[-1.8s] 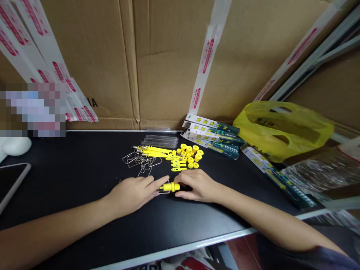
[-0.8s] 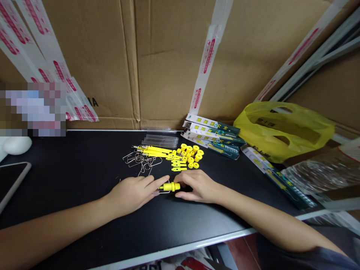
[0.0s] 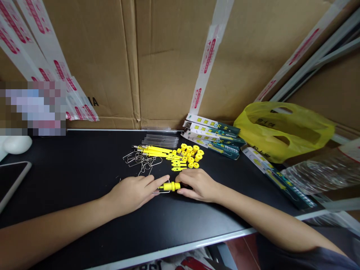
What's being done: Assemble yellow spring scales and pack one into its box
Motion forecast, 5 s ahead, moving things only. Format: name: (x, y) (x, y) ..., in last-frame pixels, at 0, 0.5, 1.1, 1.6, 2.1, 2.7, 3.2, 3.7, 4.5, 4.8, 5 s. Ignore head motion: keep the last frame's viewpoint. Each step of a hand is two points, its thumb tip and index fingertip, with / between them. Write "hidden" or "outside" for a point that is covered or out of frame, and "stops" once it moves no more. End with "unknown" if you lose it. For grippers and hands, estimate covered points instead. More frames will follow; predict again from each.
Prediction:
small yellow screw nut: (178, 186) (178, 187) (178, 187) (178, 185) (177, 185) (178, 185) (178, 187) (178, 187) (179, 188) (180, 186) (182, 179)
right hand: (176, 192)/(178, 186) (177, 189)/(177, 187) (177, 192)/(177, 187) (176, 191)/(177, 187) (176, 191)/(177, 186) (176, 190)/(176, 186) (178, 190)/(176, 187) (176, 192)/(176, 186) (178, 191)/(177, 189) (180, 190)/(178, 189) (182, 182)/(181, 180)

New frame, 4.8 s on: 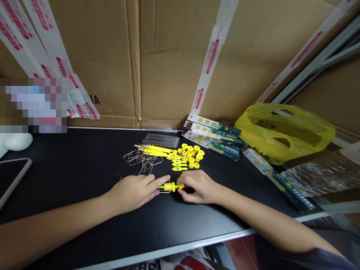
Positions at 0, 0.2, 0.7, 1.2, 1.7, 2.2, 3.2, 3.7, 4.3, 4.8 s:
small yellow screw nut: (181, 186) (183, 179) (179, 170) stops
yellow flanged end cap: (170, 187) (170, 187) (170, 187) (170, 188) (173, 193) (176, 204) (172, 185) (172, 187) (169, 176) (171, 187)
bent metal wire handle: (164, 192) (164, 192) (165, 192) (165, 193) (164, 195) (170, 200) (162, 190) (165, 195) (167, 184) (168, 192)
clear plastic scale tube: (160, 187) (160, 187) (161, 187) (161, 188) (162, 191) (164, 197) (162, 185) (162, 186) (155, 179) (157, 183)
yellow scale rod with hook: (161, 187) (161, 187) (161, 187) (161, 188) (145, 187) (147, 186) (146, 183) (144, 185) (144, 182) (142, 183)
left hand: (156, 192)/(168, 178) (156, 192)/(168, 179) (157, 191)/(168, 179) (156, 193)/(169, 179) (154, 191)/(164, 183) (157, 193)/(166, 191) (154, 187)/(163, 180) (156, 190)/(166, 180) (149, 182)/(165, 175) (153, 187)/(170, 181)
right hand: (180, 190)/(179, 188) (182, 182)/(181, 180) (180, 175)/(178, 170) (179, 175)/(178, 168) (179, 178)/(176, 173) (178, 190)/(173, 186) (177, 194)/(179, 185) (176, 194)/(175, 187) (175, 197)/(168, 190) (173, 196)/(171, 196)

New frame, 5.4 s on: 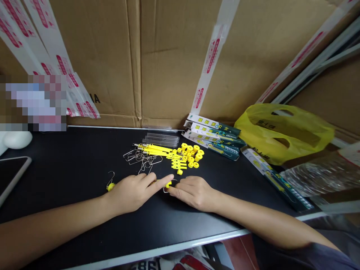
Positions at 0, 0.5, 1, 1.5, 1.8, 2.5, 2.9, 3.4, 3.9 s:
yellow flanged end cap: (168, 184) (168, 196) (165, 192) (160, 180) (159, 178) (157, 175) (159, 177) (156, 176) (157, 175)
bent metal wire handle: (166, 191) (168, 203) (169, 201) (163, 188) (162, 186) (162, 184) (164, 188) (161, 184) (162, 184)
clear plastic scale tube: (154, 182) (156, 192) (155, 192) (152, 187) (151, 184) (147, 179) hidden hidden hidden
yellow scale rod with hook: (137, 185) (138, 189) (136, 189) (132, 184) stops
left hand: (151, 186)/(170, 177) (158, 197)/(173, 189) (161, 194)/(159, 188) (157, 182)/(151, 184) (154, 182)/(150, 183) (152, 179)/(148, 180) (154, 182)/(156, 172) (151, 181)/(150, 176) (154, 180)/(153, 178)
right hand: (172, 194)/(168, 190) (173, 198)/(171, 192) (171, 188)/(163, 187) (164, 177)/(157, 176) (162, 175)/(154, 174) (160, 175)/(156, 173) (161, 176)/(157, 176) (159, 174)/(154, 176) (159, 174)/(157, 175)

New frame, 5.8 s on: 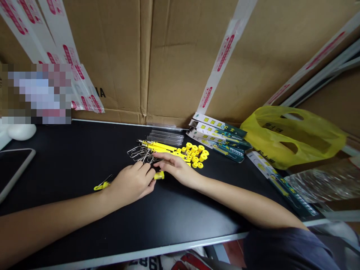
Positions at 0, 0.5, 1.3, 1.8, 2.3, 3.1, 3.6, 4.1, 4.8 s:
small yellow screw nut: hidden hidden hidden (201, 167) (209, 164) (206, 163) stops
yellow flanged end cap: (159, 175) (164, 180) (164, 179) (164, 179) (165, 180) (168, 184) (172, 182) (178, 178) (179, 178)
yellow scale rod with hook: (125, 181) (129, 182) (130, 182) (130, 181) (130, 182) (133, 182) (134, 182) (134, 181) (135, 178)
left hand: (152, 178)/(150, 177) (156, 181)/(153, 179) (157, 182)/(157, 176) (157, 183)/(157, 176) (157, 183)/(157, 177) (160, 187)/(168, 178) (159, 186)/(166, 177) (158, 185)/(165, 176) (158, 183)/(164, 173)
right hand: (159, 165)/(151, 156) (155, 170)/(149, 159) (188, 152)/(179, 162) (200, 172)/(204, 171) (212, 168)/(210, 164) (170, 190)/(170, 181) (174, 189)/(173, 181) (179, 184)/(177, 176) (180, 182)/(175, 176)

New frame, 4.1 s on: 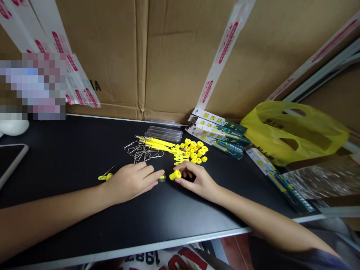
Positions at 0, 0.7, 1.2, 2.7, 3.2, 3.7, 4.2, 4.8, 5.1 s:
yellow flanged end cap: (175, 175) (177, 174) (181, 168) (168, 178) (169, 178) (170, 180) (171, 180) (216, 153) (208, 154)
yellow scale rod with hook: (130, 178) (131, 174) (131, 172) (123, 173) stops
left hand: (156, 181)/(162, 172) (155, 179)/(161, 169) (156, 181)/(166, 175) (168, 221)/(159, 205) (168, 220)/(160, 205) (167, 186)/(161, 180) (164, 182)/(164, 179) (163, 184)/(163, 184) (164, 184)/(164, 183)
right hand: (176, 180)/(174, 172) (178, 178)/(172, 172) (183, 164)/(182, 167) (170, 179)/(172, 176) (170, 179)/(173, 176) (171, 184)/(173, 177) (171, 186)/(174, 179) (216, 155)/(217, 151) (205, 156)/(208, 150)

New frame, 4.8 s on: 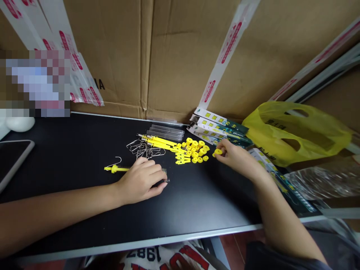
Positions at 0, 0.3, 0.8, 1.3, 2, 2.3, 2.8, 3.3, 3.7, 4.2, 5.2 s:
yellow flanged end cap: (217, 152) (209, 153) (210, 154) (210, 154) (210, 154) (210, 154) (210, 154) (210, 154) (210, 154) (210, 154) hidden
clear plastic scale tube: (163, 173) (163, 173) (163, 173) (163, 173) (163, 169) (157, 171) (168, 173) (172, 170) (174, 171) (179, 169) (166, 123)
yellow scale rod with hook: (125, 170) (125, 170) (125, 170) (125, 170) (128, 168) (135, 170) (154, 172) (159, 171) (160, 173) (156, 174) (156, 174)
small dark metal spring: (167, 181) (167, 181) (168, 182) (174, 178) hidden hidden hidden hidden hidden hidden hidden
left hand: (165, 182)/(164, 181) (166, 182)/(165, 181) (167, 183)/(167, 180) (168, 186)/(171, 180) (161, 179)/(167, 177) (152, 174)/(152, 168) (161, 176)/(161, 172) (160, 175)/(159, 171) (160, 176)/(160, 172) (161, 179)/(164, 168) (161, 177)/(159, 175)
right hand: (218, 155)/(219, 150) (206, 155)/(209, 150) (177, 188)/(171, 178) (180, 182)/(177, 179) (199, 165)/(197, 166) (195, 166)/(193, 164) (180, 176)/(180, 176) (189, 170)/(188, 172) (192, 170)/(191, 174) (192, 171)/(190, 166) (177, 122)/(175, 119)

